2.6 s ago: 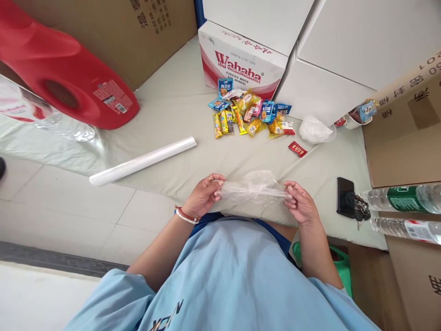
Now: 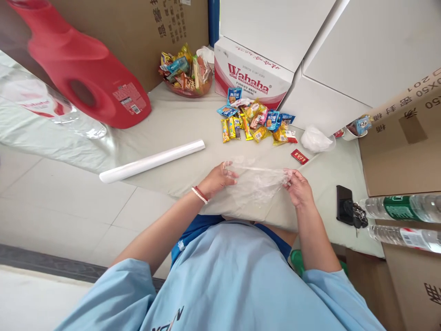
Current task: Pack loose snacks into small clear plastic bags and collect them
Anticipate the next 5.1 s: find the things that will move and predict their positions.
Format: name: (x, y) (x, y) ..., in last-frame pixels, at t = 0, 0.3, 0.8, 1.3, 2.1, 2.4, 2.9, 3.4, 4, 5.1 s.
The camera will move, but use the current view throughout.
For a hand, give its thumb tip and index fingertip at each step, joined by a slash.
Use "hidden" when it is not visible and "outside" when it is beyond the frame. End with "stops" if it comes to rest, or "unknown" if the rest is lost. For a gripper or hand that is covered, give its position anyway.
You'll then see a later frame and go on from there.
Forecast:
clear plastic bag: (258, 182) (272, 159) (254, 175) (250, 177) (243, 183) (244, 188) stops
translucent pink bowl: (189, 83) (189, 83) (189, 83) (189, 83) (189, 83) (189, 83) (190, 73) (208, 94) (266, 96) (371, 157)
bunch of assorted snack packets: (183, 70) (183, 70) (183, 70) (183, 70) (183, 70) (183, 70) (183, 71) (197, 101) (252, 108) (232, 124)
left hand: (240, 183)/(237, 164) (234, 155)/(231, 157) (218, 190)/(225, 187) (227, 168)/(230, 173) (215, 172)/(216, 159) (203, 141)/(203, 133) (189, 98)/(188, 90) (196, 125)/(196, 123) (242, 114)/(240, 122) (253, 179)/(254, 180)
right hand: (288, 170)/(288, 172) (319, 164)/(319, 163) (291, 187)/(287, 185) (245, 199)/(240, 198) (270, 188)/(271, 177) (291, 190)/(299, 178) (295, 201)/(297, 195) (297, 200)/(297, 195) (297, 200)/(296, 194) (364, 190)/(373, 186)

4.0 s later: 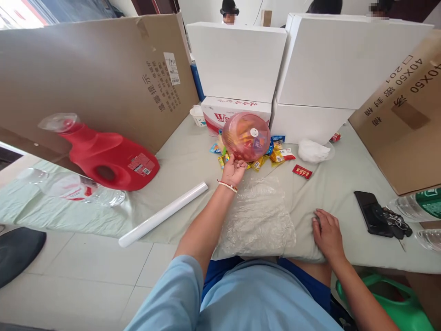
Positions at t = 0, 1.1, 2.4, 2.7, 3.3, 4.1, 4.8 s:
translucent pink bowl: (246, 137) (365, 163) hidden (347, 138) (350, 148) stops
bunch of assorted snack packets: (243, 141) (229, 157) stops
mint green snack packet: hidden (245, 155) (245, 155) (245, 155) (245, 155) (245, 155) (247, 176)
left hand: (234, 150)/(235, 157) (259, 210)/(261, 209) (234, 220)/(237, 201) (237, 220)/(238, 202) (233, 216)/(231, 202) stops
right hand: (314, 220)/(312, 211) (377, 199)/(387, 191) unknown

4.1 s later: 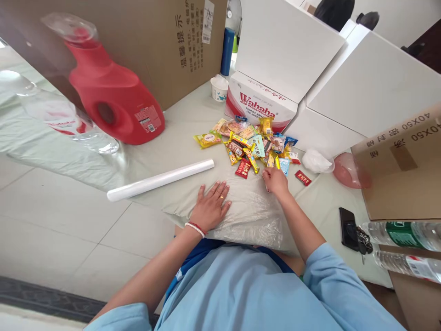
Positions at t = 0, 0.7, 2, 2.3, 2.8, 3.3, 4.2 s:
clear plastic bag: (247, 211) (247, 211) (247, 211) (247, 211) (247, 211) (245, 209) (241, 197)
mint green snack packet: (257, 146) (259, 167) (245, 204) stops
left hand: (230, 202)/(231, 187) (230, 202)/(231, 187) (230, 202)/(231, 187) (230, 202)/(231, 187) (224, 205)/(226, 189) (214, 221)/(214, 223) (215, 187)/(213, 190)
right hand: (263, 171)/(262, 172) (265, 178)/(265, 181) (254, 203)/(261, 192) (248, 212)/(241, 201) (253, 218)/(252, 203) (273, 238)/(267, 237) (249, 209)/(243, 206)

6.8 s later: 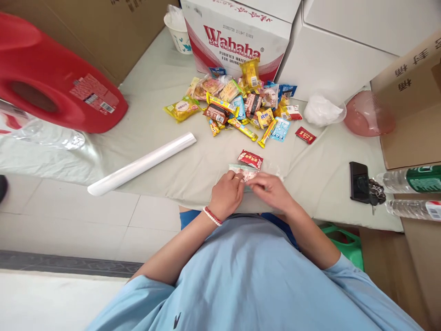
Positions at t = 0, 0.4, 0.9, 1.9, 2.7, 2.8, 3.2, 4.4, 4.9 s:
clear plastic bag: (255, 175) (258, 179) (261, 184) (260, 184) (241, 175) (239, 174) (241, 178) (266, 183) (374, 140)
mint green snack packet: (243, 176) (245, 178) (245, 178) (247, 178) (240, 174) (239, 173) (241, 178) (266, 183) (374, 140)
left hand: (241, 180)/(244, 177) (242, 183)/(244, 175) (242, 185)/(245, 175) (250, 189)/(248, 172) (249, 196)/(249, 188) (248, 199)/(248, 190) (233, 190)/(240, 173) (276, 203)/(277, 206) (229, 184)/(235, 177)
right hand: (254, 183)/(245, 182) (269, 162)/(267, 157) (300, 190)/(296, 192) (278, 196)/(272, 194) (246, 178)/(244, 179) (243, 179)/(241, 180) (245, 176)/(247, 177) (277, 190)/(274, 188) (380, 147)/(381, 142)

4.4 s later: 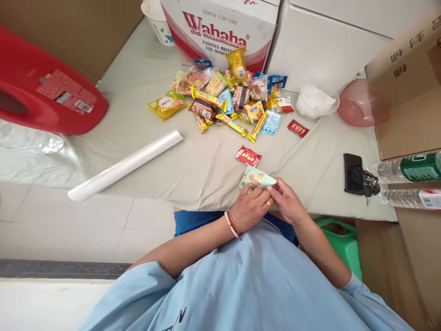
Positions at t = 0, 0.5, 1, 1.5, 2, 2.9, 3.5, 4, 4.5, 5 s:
clear plastic bag: (257, 179) (368, 131) (349, 106) (353, 109) stops
mint green snack packet: (257, 179) (368, 131) (349, 106) (353, 109) stops
clear plastic bag: hidden hidden hidden (312, 94) (247, 169) (259, 198) (254, 199) (260, 197) (269, 197) (255, 194)
left hand: (268, 200)/(269, 202) (220, 183)/(225, 175) (215, 183)/(225, 169) (216, 183)/(224, 176) (246, 178)/(241, 175) (248, 198)/(240, 195) (231, 202)/(229, 197) (235, 206)/(232, 204) (243, 200)/(244, 203) (243, 202)/(240, 202)
right hand: (267, 186)/(265, 184) (374, 137)/(375, 132) (356, 97)/(357, 101) (314, 90)/(313, 91) (252, 177)/(251, 178) (272, 189)/(269, 189) (278, 198)/(277, 196) (283, 197)/(283, 197) (291, 201)/(290, 200) (270, 207)/(271, 200)

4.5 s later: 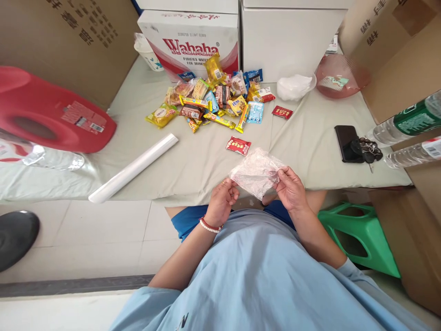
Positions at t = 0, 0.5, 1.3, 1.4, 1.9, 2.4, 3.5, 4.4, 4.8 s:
clear plastic bag: (258, 173) (243, 171) (239, 174) (239, 175) (240, 173) (244, 173) (236, 166) (242, 158) (237, 157)
left hand: (232, 177)/(237, 184) (232, 179)/(232, 183) (238, 189)/(238, 192) (234, 185)/(236, 186) (223, 175)/(220, 178) (230, 184)/(229, 185) (220, 171)/(213, 168) (221, 164)/(223, 156) (208, 148)/(212, 144)
right hand: (278, 171)/(281, 174) (257, 179)/(258, 173) (243, 178)/(247, 182) (245, 179)/(249, 182) (262, 178)/(264, 182) (243, 160)/(246, 150) (252, 152)/(250, 151) (258, 146)/(260, 147) (252, 146)/(254, 148)

